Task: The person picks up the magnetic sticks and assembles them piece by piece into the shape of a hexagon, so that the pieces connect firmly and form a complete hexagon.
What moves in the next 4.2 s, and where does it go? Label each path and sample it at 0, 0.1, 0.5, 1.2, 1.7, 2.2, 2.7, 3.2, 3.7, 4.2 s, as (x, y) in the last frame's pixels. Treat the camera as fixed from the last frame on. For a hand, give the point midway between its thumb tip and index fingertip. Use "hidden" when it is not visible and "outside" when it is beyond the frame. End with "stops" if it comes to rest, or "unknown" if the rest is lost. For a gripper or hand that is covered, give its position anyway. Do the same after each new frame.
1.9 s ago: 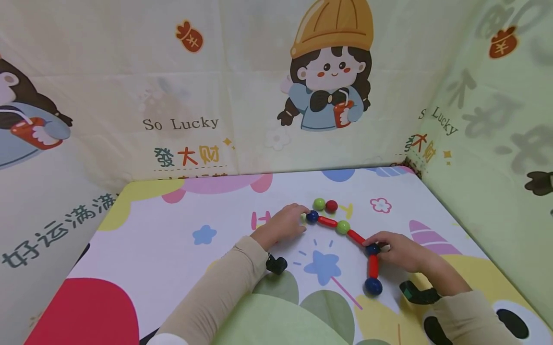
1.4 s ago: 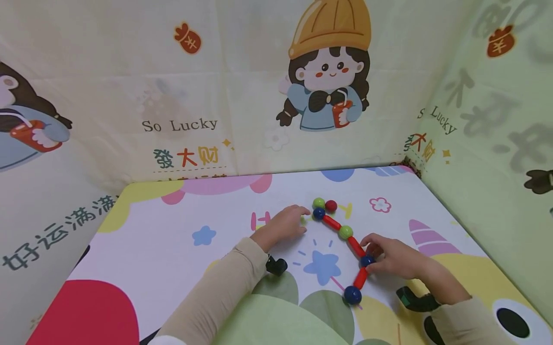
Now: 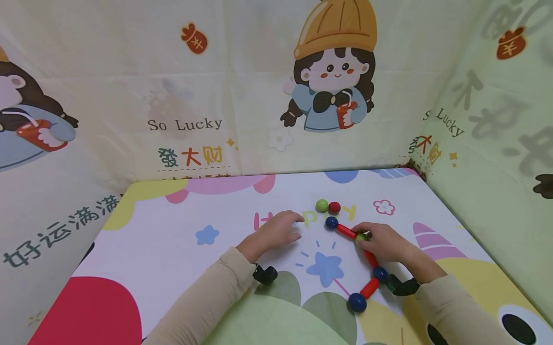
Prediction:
red magnetic stick: hidden hidden (274, 243) (271, 241) (271, 242) (272, 244) (290, 239) (313, 236) (320, 235) (320, 235)
left hand: (302, 230) (300, 230) (283, 233) (270, 241) (269, 245) (270, 247) (289, 243) (313, 240) (318, 238) (318, 237)

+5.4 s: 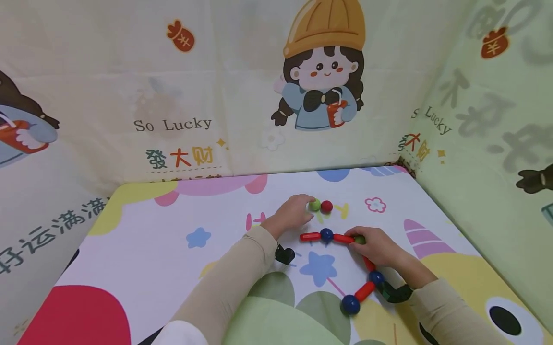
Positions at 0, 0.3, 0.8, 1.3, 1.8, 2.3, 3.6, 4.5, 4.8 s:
red magnetic stick: (310, 237) (310, 237) (310, 237) (310, 236) (314, 234) (319, 233) (320, 233) (323, 231) (329, 230)
green magnetic ball: (314, 205) (315, 204) (305, 213) (293, 220) (296, 227) (302, 231) (302, 233) (305, 228) (314, 223)
left hand: (314, 210) (316, 205) (309, 214) (298, 224) (301, 232) (308, 235) (347, 297) (326, 279) (321, 269)
right hand: (348, 243) (348, 243) (348, 244) (349, 244) (353, 246) (357, 248) (360, 247) (360, 252) (361, 259)

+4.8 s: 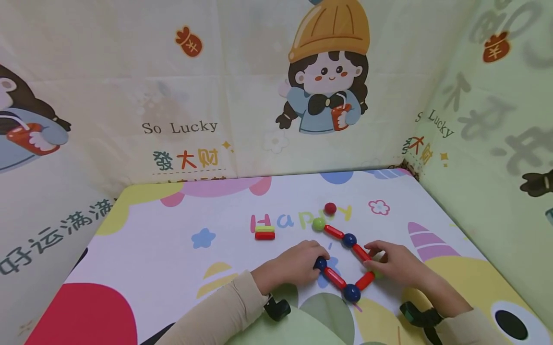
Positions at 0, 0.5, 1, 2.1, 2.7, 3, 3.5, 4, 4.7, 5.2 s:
red magnetic stick: (334, 232) (337, 232) (336, 232) (347, 238) stops
green magnetic ball: (318, 224) (321, 223) (321, 223) (333, 227) stops
red magnetic stick: (264, 236) (264, 236) (268, 234) (274, 234) (311, 225) (317, 224) (320, 225) (320, 226) stops
red magnetic ball: (330, 209) (330, 209) (330, 209) (330, 209) (330, 209) (330, 209) (330, 209) (330, 209) (331, 208) (314, 214)
left hand: (325, 270) (318, 260) (273, 234) (270, 238) (309, 229) (315, 228) (318, 226) (317, 228) (332, 212) (320, 214)
right hand: (365, 261) (358, 247) (349, 244) (359, 253) (355, 250) stops

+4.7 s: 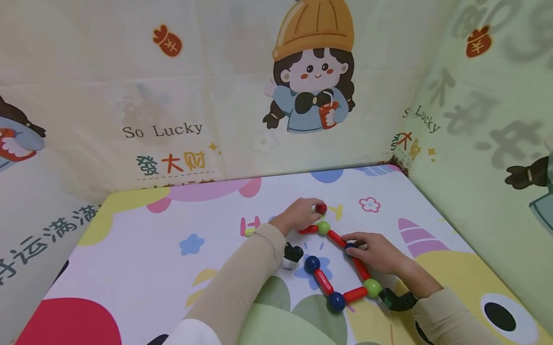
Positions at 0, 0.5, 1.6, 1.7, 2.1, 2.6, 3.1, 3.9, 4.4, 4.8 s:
magnetic stick and ball assembly: (360, 268) (360, 269) (361, 269) (360, 269) (359, 269) (357, 265) (353, 262) stops
red magnetic ball: (321, 208) (304, 214) (288, 228) stops
left hand: (322, 212) (310, 214) (294, 231) (294, 232) (294, 232) (295, 232) (295, 232) (297, 230) (293, 228) (263, 226)
right hand: (345, 249) (345, 250) (344, 251) (344, 251) (341, 241) (324, 228) stops

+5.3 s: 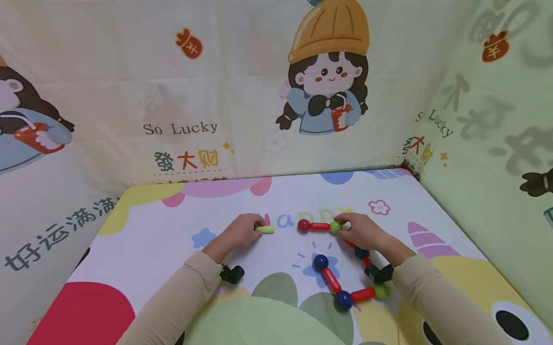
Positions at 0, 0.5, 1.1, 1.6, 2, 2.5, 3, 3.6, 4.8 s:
magnetic stick and ball assembly: (363, 261) (366, 263) (367, 263) (361, 262) (361, 263) (353, 263) (345, 264) stops
green magnetic ball: (335, 227) (343, 228) (344, 229) (345, 229) (344, 229) (343, 229) (344, 229) stops
red magnetic stick: (320, 226) (328, 226) (329, 226) (329, 227) (329, 226) (328, 227) (329, 230) stops
red magnetic ball: (303, 225) (311, 224) (313, 224) (313, 224) (312, 224) (312, 226) (313, 231) (316, 232) (317, 234)
yellow-green magnetic stick: (265, 229) (269, 228) (296, 226) (303, 226) (304, 226) (304, 229) (304, 243) (309, 247) (315, 250)
left hand: (262, 233) (270, 231) (297, 230) (305, 230) (305, 230) (305, 233) (307, 240) (313, 244) (317, 247)
right hand: (337, 229) (346, 232) (346, 232) (346, 232) (346, 232) (342, 239) (323, 266) (317, 268) (318, 270)

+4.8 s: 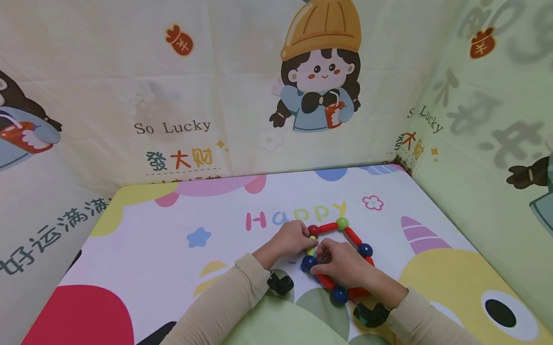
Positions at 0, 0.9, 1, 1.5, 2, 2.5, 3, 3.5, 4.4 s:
magnetic stick and ball assembly: (340, 260) (338, 258) (334, 256) (317, 249) (313, 248) (309, 240) (305, 244) (303, 241) (305, 239)
red magnetic stick: (353, 237) (349, 234) (343, 232) (314, 223) (300, 222) (314, 219) (320, 225) (320, 223) (324, 223)
green magnetic ball: (342, 223) (337, 222) (331, 221) (300, 216) (285, 221) (302, 209) (312, 213) stops
red magnetic stick: (327, 228) (323, 228) (317, 227) (290, 228) (281, 234) (290, 216) (297, 216) (300, 212) (300, 212)
red magnetic ball: (313, 231) (308, 228) (303, 228) (278, 234) (276, 248) (277, 221) (282, 217) (285, 212) (285, 212)
yellow-green magnetic stick: (311, 246) (309, 247) (304, 246) (287, 253) (290, 262) (279, 236) (279, 230) (280, 223) (280, 222)
left hand: (312, 244) (315, 232) (310, 231) (286, 239) (279, 253) (276, 223) (280, 236) stops
right hand: (314, 266) (365, 271) (366, 271) (359, 256) (350, 239) (348, 261) (334, 244) (323, 236) (333, 233)

